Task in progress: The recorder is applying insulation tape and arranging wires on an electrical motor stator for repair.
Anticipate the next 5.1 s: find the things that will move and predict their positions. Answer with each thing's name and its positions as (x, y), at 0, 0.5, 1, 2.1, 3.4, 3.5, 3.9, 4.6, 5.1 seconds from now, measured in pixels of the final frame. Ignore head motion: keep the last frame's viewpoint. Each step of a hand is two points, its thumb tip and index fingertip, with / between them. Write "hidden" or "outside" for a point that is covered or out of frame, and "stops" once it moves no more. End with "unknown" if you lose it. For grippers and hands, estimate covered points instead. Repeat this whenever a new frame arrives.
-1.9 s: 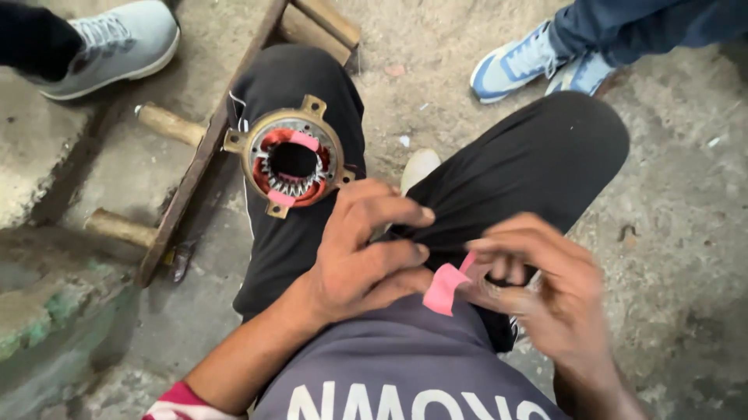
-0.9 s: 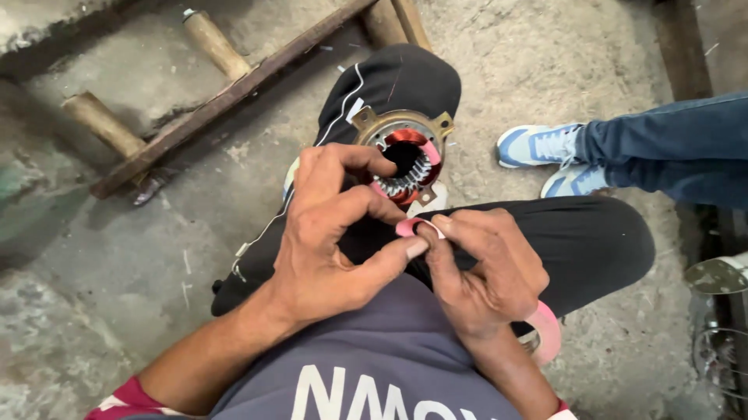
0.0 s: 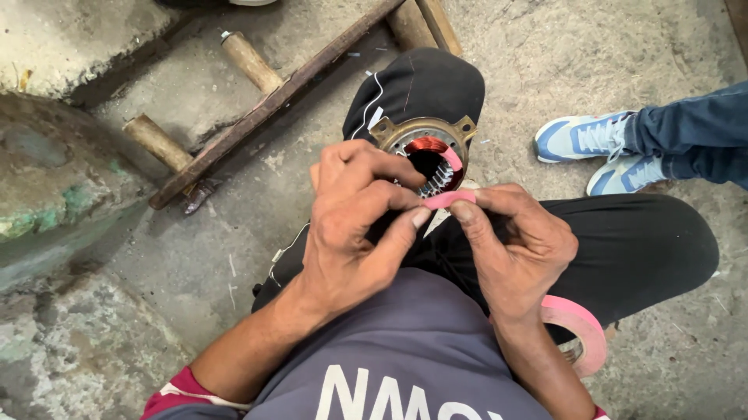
motor stator with copper windings: (422, 165) (422, 165) (422, 165) (424, 174) (423, 177) (423, 177) (425, 180) (422, 185) (421, 191)
pink tape strip: (448, 199) (441, 219) (431, 168) (424, 163) (422, 159) (422, 159) (425, 165) (423, 169) (426, 172)
left hand: (420, 216)/(416, 207) (417, 231)/(419, 225) (418, 176)/(408, 168) (405, 173)/(394, 169) (412, 166)/(399, 158) (414, 166)/(399, 147) (414, 169)/(410, 140) (409, 174)/(409, 152) (411, 178)/(410, 163)
right hand: (460, 203)/(468, 194) (459, 219)/(469, 200) (446, 173)/(465, 170) (439, 165)/(455, 165) (440, 159)/(449, 134) (441, 158)/(443, 130) (445, 161)/(444, 143) (436, 166)/(446, 158) (438, 172)/(445, 158)

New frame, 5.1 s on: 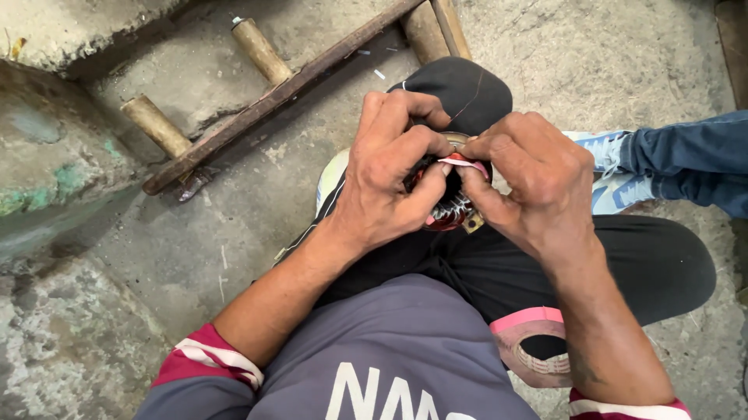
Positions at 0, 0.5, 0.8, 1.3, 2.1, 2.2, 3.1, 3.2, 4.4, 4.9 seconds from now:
motor stator with copper windings: (446, 182) (452, 182) (451, 180) (451, 174) (455, 171) (455, 170) (440, 167) (441, 165) (449, 152) (446, 145)
pink tape strip: (456, 162) (463, 159) (464, 157) (467, 155) (460, 145) (461, 141) hidden hidden (461, 131) (452, 122)
left hand: (440, 168)/(442, 152) (450, 165)/(450, 153) (450, 161)/(450, 150) (443, 145)/(442, 125) (443, 155)/(448, 139) (440, 151)/(446, 136) (430, 137)/(436, 117) (427, 135)/(433, 118) (444, 138)/(450, 113) (405, 112)/(418, 87)
right hand: (465, 164)/(476, 150) (468, 168)/(477, 149) (468, 160)/(472, 144) (463, 172)/(491, 162) (474, 147)/(480, 136) (473, 145)/(482, 138) (469, 137)/(476, 132) (463, 139)/(470, 133) (475, 152)/(491, 137) (483, 185)/(479, 164)

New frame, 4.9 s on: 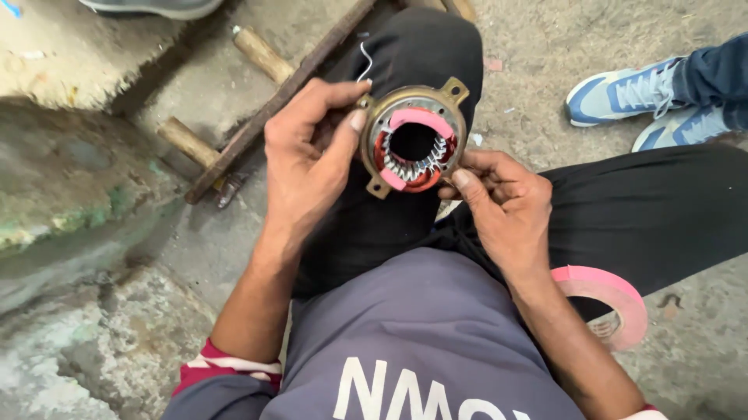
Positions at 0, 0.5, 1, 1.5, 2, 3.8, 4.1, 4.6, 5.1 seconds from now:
motor stator with copper windings: (413, 140) (418, 137) (417, 130) (418, 142) (439, 152) (428, 140) stops
pink tape roll: (594, 308) (594, 308) (594, 308) (594, 308) (594, 308) (594, 308) (577, 331) (668, 284) (653, 280)
pink tape strip: (413, 117) (386, 131) (385, 122) (388, 133) (410, 138) (400, 129) stops
left hand: (359, 118)/(364, 93) (370, 165)/(361, 146) (364, 160)/(356, 142) (368, 166)/(359, 140) (417, 146)/(415, 98) (386, 126)/(368, 65) (485, 261)/(494, 219) (595, 348)/(621, 273) (533, 333)/(564, 298)
right hand: (463, 171)/(457, 150) (486, 107)/(469, 96) (495, 111)/(480, 95) (547, 120)/(536, 87) (468, 178)/(503, 134) (649, 330)/(661, 324) (598, 349)/(621, 329) (557, 326)/(641, 317) (612, 342)/(661, 257)

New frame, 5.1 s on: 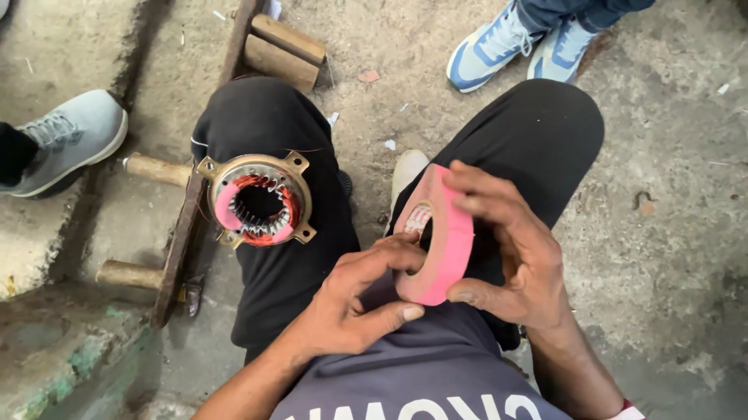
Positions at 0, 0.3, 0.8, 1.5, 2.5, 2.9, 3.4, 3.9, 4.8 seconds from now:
pink tape roll: (434, 234) (441, 246) (425, 239) (376, 252) (391, 264) (264, 348) (440, 290) (493, 276) (396, 329)
large metal scissors: hidden hidden hidden hidden hidden hidden hidden (611, 295) (531, 290)
left hand: (418, 313)/(425, 269) (404, 315)/(424, 275) (425, 289)/(424, 236) (433, 305)/(426, 267) (443, 323)/(442, 278) (432, 321)/(412, 240) (469, 316)/(461, 259) (497, 309)/(500, 303) (431, 271)/(440, 245)
right hand: (448, 297)/(461, 201) (466, 289)/(476, 215) (437, 295)/(480, 236) (437, 254)/(449, 253) (479, 209)/(494, 216) (477, 243)/(500, 250) (459, 236)/(477, 228) (608, 240)/(611, 228) (527, 287)/(522, 291)

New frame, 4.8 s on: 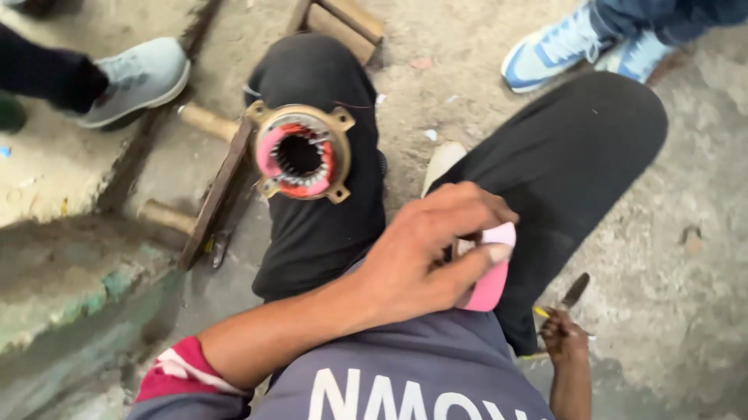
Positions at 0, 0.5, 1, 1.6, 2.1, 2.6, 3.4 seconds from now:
pink tape roll: (484, 271) (469, 276) (478, 311) (488, 274) (489, 281) (491, 279) (527, 266)
short pink tape piece: hidden hidden hidden hidden hidden (509, 239) (500, 215)
large metal scissors: (566, 309) (645, 310) (555, 302) (634, 299) (607, 283) (598, 285) (567, 319)
left hand: (488, 252)/(502, 228) (478, 242)/(488, 232) (483, 277)/(492, 265) (495, 238)/(496, 234) (504, 252)/(508, 239) (507, 253)/(512, 241) (505, 225)/(511, 231)
right hand: (558, 309)/(552, 312) (626, 346)/(677, 303) (617, 271)/(641, 224) (643, 359)/(666, 298) (635, 343)/(654, 270) (632, 321)/(656, 274) (579, 303)/(596, 294)

